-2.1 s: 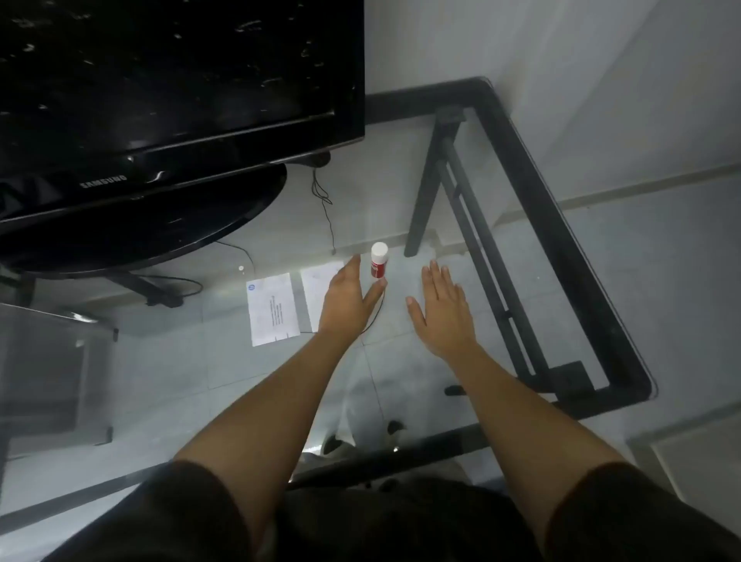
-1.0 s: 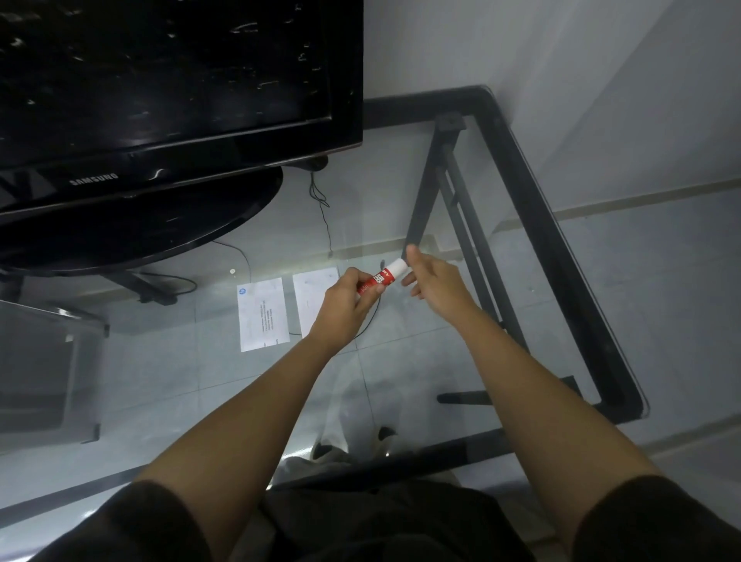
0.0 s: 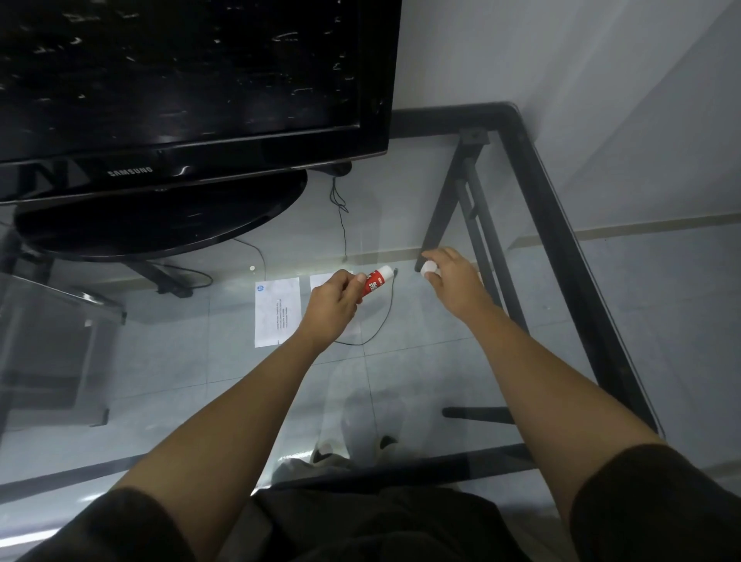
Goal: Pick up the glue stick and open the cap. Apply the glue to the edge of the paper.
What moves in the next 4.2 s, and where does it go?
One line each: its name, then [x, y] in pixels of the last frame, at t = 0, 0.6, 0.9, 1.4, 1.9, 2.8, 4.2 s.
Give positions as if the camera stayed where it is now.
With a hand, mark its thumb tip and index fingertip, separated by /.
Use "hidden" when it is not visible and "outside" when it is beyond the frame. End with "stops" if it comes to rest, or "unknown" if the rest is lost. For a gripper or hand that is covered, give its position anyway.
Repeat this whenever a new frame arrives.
red and white glue stick: [373, 282] [367, 272] [375, 270] [367, 268] [365, 257] [365, 258] [287, 247]
blank white paper: [318, 282] [318, 282] [318, 282] [318, 282] [318, 282] [318, 282] [326, 306]
left hand: [360, 275]/[360, 289] [351, 262]/[356, 283] [354, 254]/[364, 277] [366, 287]/[349, 277] [364, 279]/[345, 265] [356, 281]/[326, 258] [283, 265]/[278, 247]
right hand: [430, 273]/[428, 256] [401, 265]/[403, 263] [381, 255]/[375, 269] [379, 249]/[371, 262] [378, 238]/[374, 250] [373, 242]/[373, 252] [335, 322]/[340, 278]

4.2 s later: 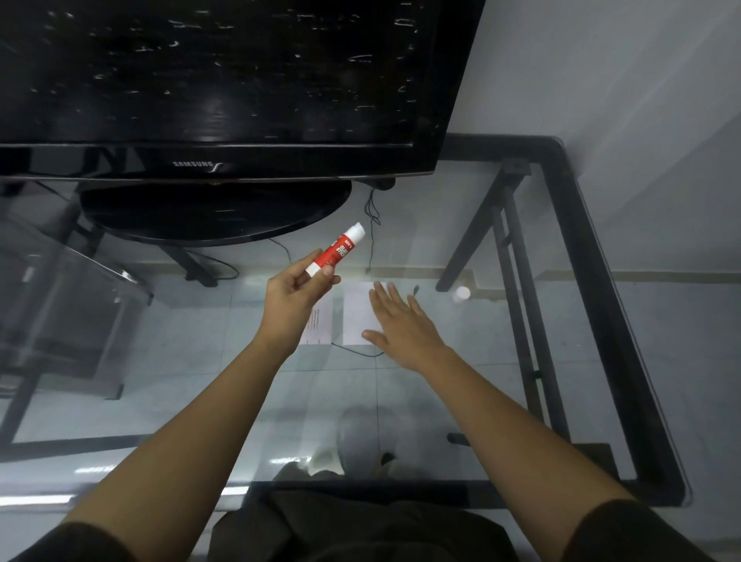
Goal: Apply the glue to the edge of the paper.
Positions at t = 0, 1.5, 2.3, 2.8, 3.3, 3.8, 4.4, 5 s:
red and white glue stick: [335, 251] [367, 320] [377, 305] [385, 301] [393, 301] [401, 306] [405, 297] [386, 299]
blank white paper: [361, 313] [389, 346] stops
left hand: [330, 269]/[325, 250] [374, 337]/[372, 323] [384, 318]/[380, 310] [390, 317]/[386, 309] [397, 313]/[391, 305] [404, 318]/[398, 309] [406, 308]/[402, 299] [390, 316]/[386, 308]
right hand: [365, 330]/[375, 288] [392, 368]/[404, 324] [393, 368]/[409, 322] stops

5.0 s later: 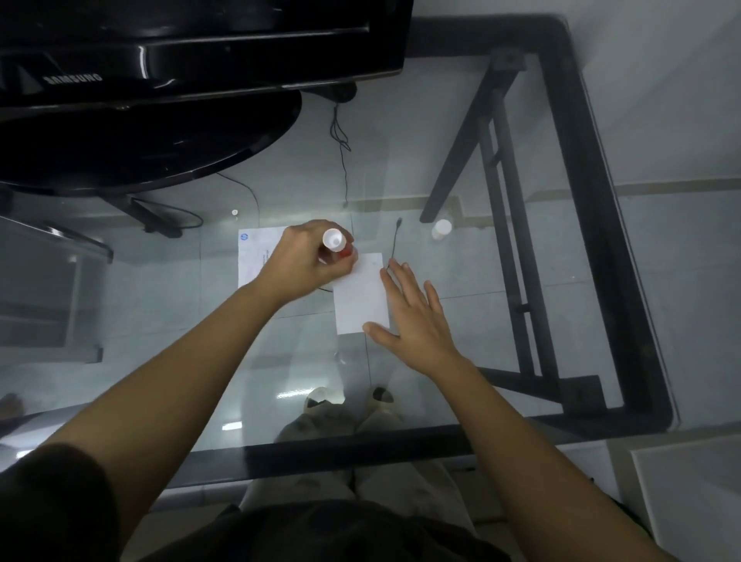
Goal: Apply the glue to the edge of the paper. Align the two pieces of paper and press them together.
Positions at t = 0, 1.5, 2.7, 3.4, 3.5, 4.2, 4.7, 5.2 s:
red and white glue stick: [339, 245] [395, 188] stops
blank white paper: [361, 294] [361, 294] [360, 291] [390, 245] [389, 245] [358, 252] [343, 293] [337, 278]
printed paper with blue logo: [257, 255] [257, 255] [257, 255] [263, 265] [270, 266] [330, 288] [330, 288] hidden
left hand: [355, 262]/[349, 252] [397, 207]/[391, 177] [341, 264]/[325, 243] [251, 277]/[256, 261] [257, 288]/[258, 269] [329, 245]/[330, 259] [323, 266]/[324, 276] [315, 250]/[288, 236]
right hand: [364, 319]/[385, 265] [365, 319]/[385, 264] [362, 317]/[387, 261] [395, 263]/[402, 247] [396, 262]/[402, 247] [352, 284]/[364, 278] [362, 256]/[365, 252] [358, 241]/[375, 232]

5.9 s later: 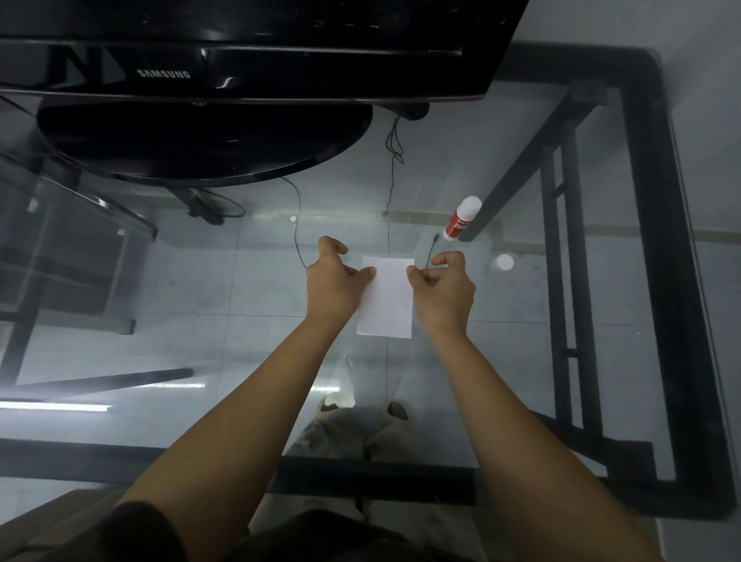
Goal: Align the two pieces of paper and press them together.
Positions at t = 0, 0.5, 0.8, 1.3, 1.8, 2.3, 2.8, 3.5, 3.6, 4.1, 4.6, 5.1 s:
left hand: [369, 265]/[343, 250] [372, 266]/[342, 251] [373, 265]/[340, 250] [368, 300]/[333, 287] [365, 301]/[364, 261] [370, 318]/[371, 272] [365, 311]/[366, 277] [372, 307]/[368, 269] stops
right hand: [414, 264]/[434, 261] [406, 268]/[415, 257] [397, 303]/[400, 262] [393, 306]/[400, 261] [393, 305]/[399, 261] [391, 309]/[400, 261] [392, 310]/[402, 261] [403, 368]/[406, 316] [406, 364]/[409, 315] [392, 336]/[389, 289] [409, 316]/[406, 271] [407, 299]/[414, 256]

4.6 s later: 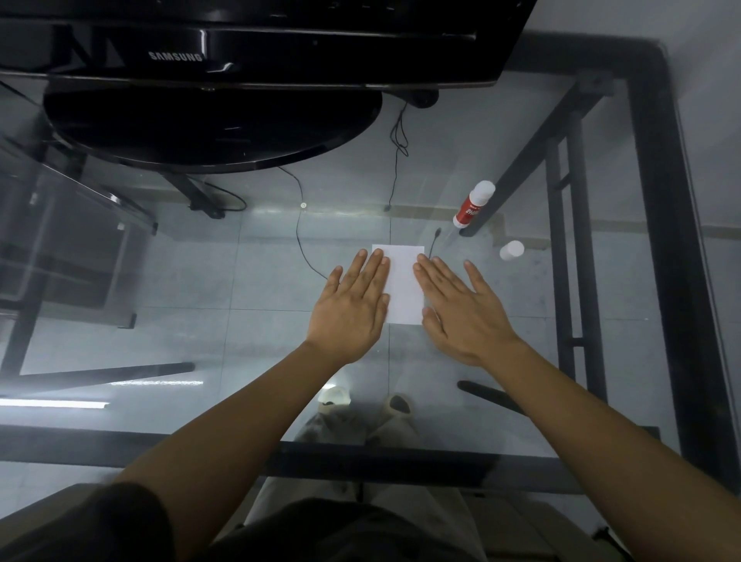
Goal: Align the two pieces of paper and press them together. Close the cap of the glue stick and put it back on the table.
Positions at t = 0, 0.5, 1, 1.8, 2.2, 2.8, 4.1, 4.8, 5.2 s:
red and white glue stick: [472, 206] [472, 206] [472, 206] [472, 206] [472, 206] [472, 206] [498, 260] [506, 262] [510, 261]
left hand: [386, 293]/[379, 255] [387, 294]/[381, 256] [386, 285]/[376, 244] [386, 288]/[373, 245] [384, 293]/[369, 253] [467, 231]/[442, 196] [499, 262]/[488, 259] [482, 286]/[473, 275] [478, 266]/[470, 252]
right hand: [423, 303]/[419, 258] [420, 286]/[428, 243] [407, 300]/[420, 254] [407, 301]/[420, 255] [410, 298]/[426, 254] [496, 302]/[539, 280] [517, 254]/[510, 251] [534, 247]/[523, 258] [543, 245]/[530, 249]

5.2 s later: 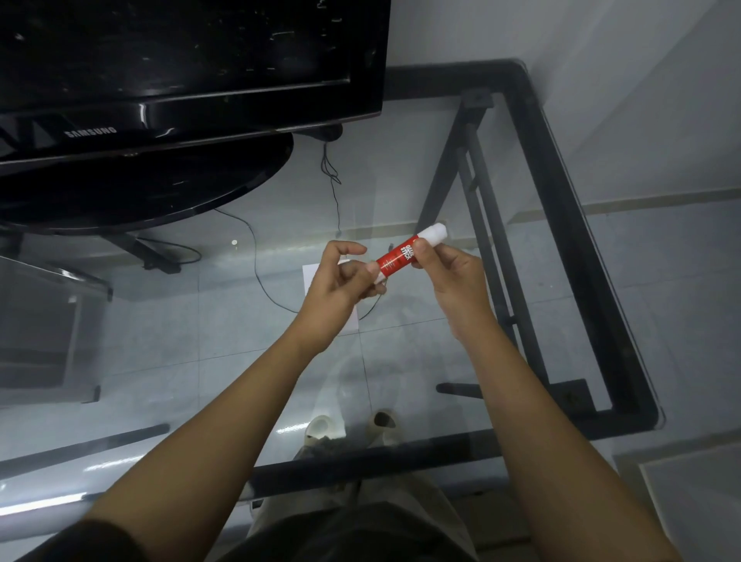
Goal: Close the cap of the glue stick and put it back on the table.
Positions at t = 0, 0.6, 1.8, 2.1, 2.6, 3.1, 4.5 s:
red and white glue stick: [403, 255] [397, 249] [396, 229] [389, 229] [393, 223] [373, 221] [374, 220]
white glue stick cap: [423, 249] [423, 249] [423, 249] [423, 249] [423, 249] [424, 249] [408, 200]
left hand: [375, 264]/[368, 254] [366, 250]/[379, 270] [373, 236]/[376, 246] [367, 234]/[355, 264] [385, 250]/[372, 227] [362, 247]/[348, 225] [362, 243]/[351, 217]
right hand: [417, 236]/[409, 242] [409, 233]/[401, 238] [411, 216]/[402, 223] [405, 214]/[396, 223] [410, 205]/[403, 213] [424, 254]/[427, 232] [400, 209]/[404, 191]

